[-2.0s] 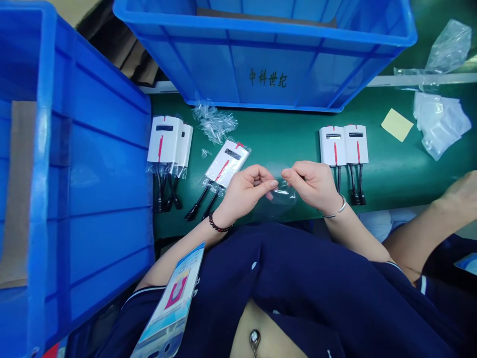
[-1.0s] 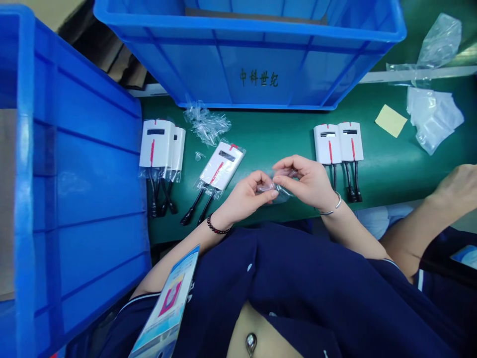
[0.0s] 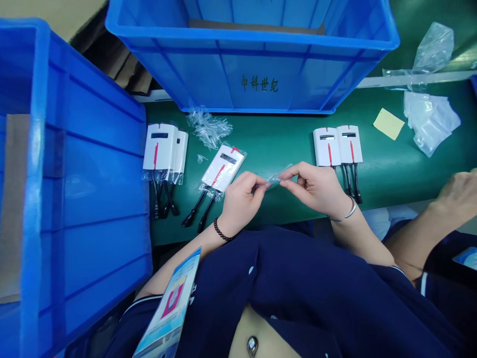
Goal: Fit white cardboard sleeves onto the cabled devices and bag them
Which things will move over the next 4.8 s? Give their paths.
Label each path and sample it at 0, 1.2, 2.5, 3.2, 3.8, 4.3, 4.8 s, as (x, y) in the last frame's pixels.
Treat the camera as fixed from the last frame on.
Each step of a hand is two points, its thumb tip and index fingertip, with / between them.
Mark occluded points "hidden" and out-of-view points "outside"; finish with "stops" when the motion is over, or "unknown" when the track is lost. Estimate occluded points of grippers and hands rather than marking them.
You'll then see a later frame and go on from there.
clear plastic bag: (276, 181) (269, 172) (253, 187) (255, 199) (252, 191) (256, 187) (259, 190)
white cabled device with red stripe: (326, 147) (326, 150) (348, 116) (313, 171) (302, 181) (304, 182) hidden
left hand: (266, 183)/(266, 190) (275, 187)/(265, 185) (247, 188)/(242, 192) (248, 200)/(242, 203) (251, 193)/(243, 190) (257, 193)/(251, 186) (273, 203)/(265, 194)
right hand: (282, 183)/(282, 182) (320, 180)/(335, 178) (309, 177)/(312, 178) (322, 193)/(319, 189) (320, 197)/(311, 192) (322, 202)/(316, 199) unknown

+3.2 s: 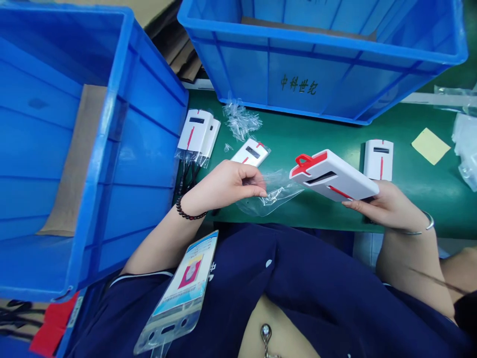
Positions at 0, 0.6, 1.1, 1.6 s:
clear plastic bag: (273, 194) (271, 186) (275, 183) (278, 187)
white cabled device with red stripe: (335, 179) (321, 187) (323, 188) hidden
left hand: (266, 194)/(259, 195) (270, 188)/(262, 183) (275, 189)/(271, 181) (289, 201)/(282, 192)
right hand: (341, 202)/(338, 198) (338, 207)/(329, 200) (339, 212)/(333, 207) unknown

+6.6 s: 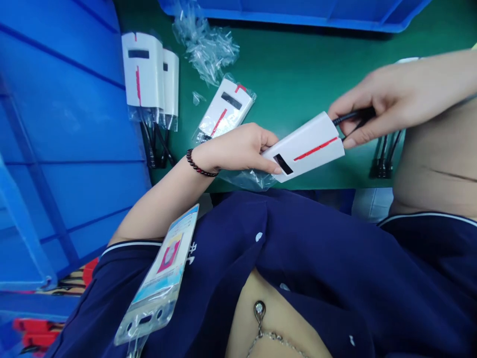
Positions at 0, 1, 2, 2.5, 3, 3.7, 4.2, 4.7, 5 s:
clear plastic bag: (252, 179) (244, 167) (262, 69) (263, 82) (299, 53) (314, 65) (279, 40) (282, 52) (287, 77)
white cabled device with red stripe: (304, 148) (303, 135) (412, 10) (475, 1) outside outside outside outside outside
left hand: (282, 174)/(280, 165) (274, 155)/(272, 148) (271, 74)/(255, 91) (265, 103)/(274, 114) (295, 128)/(323, 113) (294, 83)/(306, 76) (279, 15)/(274, 9) (256, 28)/(255, 27) (279, 62)/(266, 74)
right hand: (343, 137)/(320, 121) (348, 150)/(357, 78) (367, 108)/(348, 118) (367, 111)/(366, 106) (362, 91)/(385, 79) (384, 89)/(391, 69) (339, 98)/(361, 81) (313, 92)/(344, 69) (339, 82)/(345, 72)

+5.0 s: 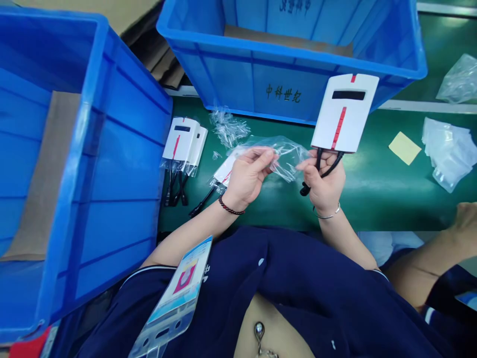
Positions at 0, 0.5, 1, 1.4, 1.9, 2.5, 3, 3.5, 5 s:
clear plastic bag: (280, 157) (242, 134) (236, 131) (235, 133) (248, 129) (246, 116) (251, 123) (250, 123) (253, 120)
white cabled device with red stripe: (344, 113) (302, 159) (295, 159) (294, 159) (290, 163) (284, 169) (284, 171) (285, 171) (283, 166)
left hand: (276, 150)/(268, 154) (241, 122)/(236, 136) (249, 131)/(241, 134) (256, 136)/(242, 140) (263, 134)/(259, 123) (271, 131)/(264, 121) (273, 131)/(266, 127) (276, 131)/(269, 127) (259, 135)/(283, 133)
right hand: (309, 164)/(313, 156) (300, 199)/(304, 209) (298, 198)/(295, 199) (298, 197)/(294, 196) (295, 200)/(291, 200) (288, 205)/(288, 208) (288, 204)/(292, 209) (290, 203)/(291, 205) (285, 199)/(278, 204)

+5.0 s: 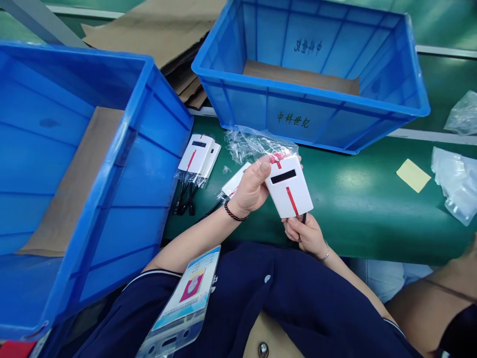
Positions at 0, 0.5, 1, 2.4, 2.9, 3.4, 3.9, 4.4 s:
clear plastic bag: (265, 146) (268, 142) (263, 152) (291, 155) (292, 174) (291, 178) (342, 175) (370, 187)
white cabled device with red stripe: (288, 187) (291, 185) (286, 186) (291, 186) (293, 183) (291, 182) (342, 176) (370, 186)
left hand: (269, 160)/(291, 157) (274, 179)/(296, 168) (276, 170)/(296, 162) (304, 209)/(309, 193) (284, 183)/(297, 168) (308, 201)/(296, 195) (281, 208)/(272, 174) (240, 200)/(234, 177)
right hand: (289, 218)/(282, 223) (291, 216)/(284, 221) (287, 215)/(281, 221) (286, 217)/(286, 228) (288, 217)/(286, 227) (289, 212)/(288, 219) (347, 199)/(354, 209) (373, 206)/(381, 210)

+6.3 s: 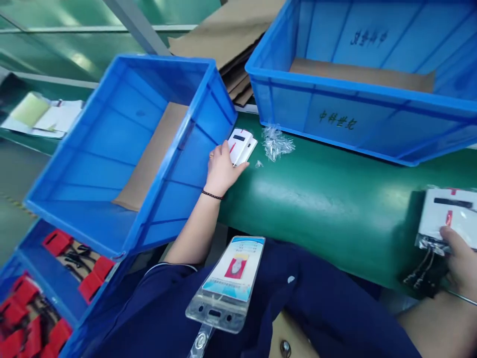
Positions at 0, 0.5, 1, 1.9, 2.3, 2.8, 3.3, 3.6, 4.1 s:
white cabled device with red stripe: hidden outside (475, 219) (473, 222) (475, 222) (458, 209) stops
bagged white cabled device: hidden (448, 216) (438, 213) (436, 212) (456, 217) (440, 209) (443, 208) (439, 206) (438, 206)
pair of bagged white cabled devices: (238, 145) (261, 147) (344, 171) (420, 200) (448, 211) (415, 208) (417, 206) (414, 205) (420, 207)
bagged white cabled device: (250, 150) (250, 150) (250, 150) (250, 150) (250, 150) (250, 151) (281, 164) (309, 175) (385, 191)
left hand: (248, 164)/(230, 140) (244, 147)/(264, 152) (325, 178)/(341, 178) unknown

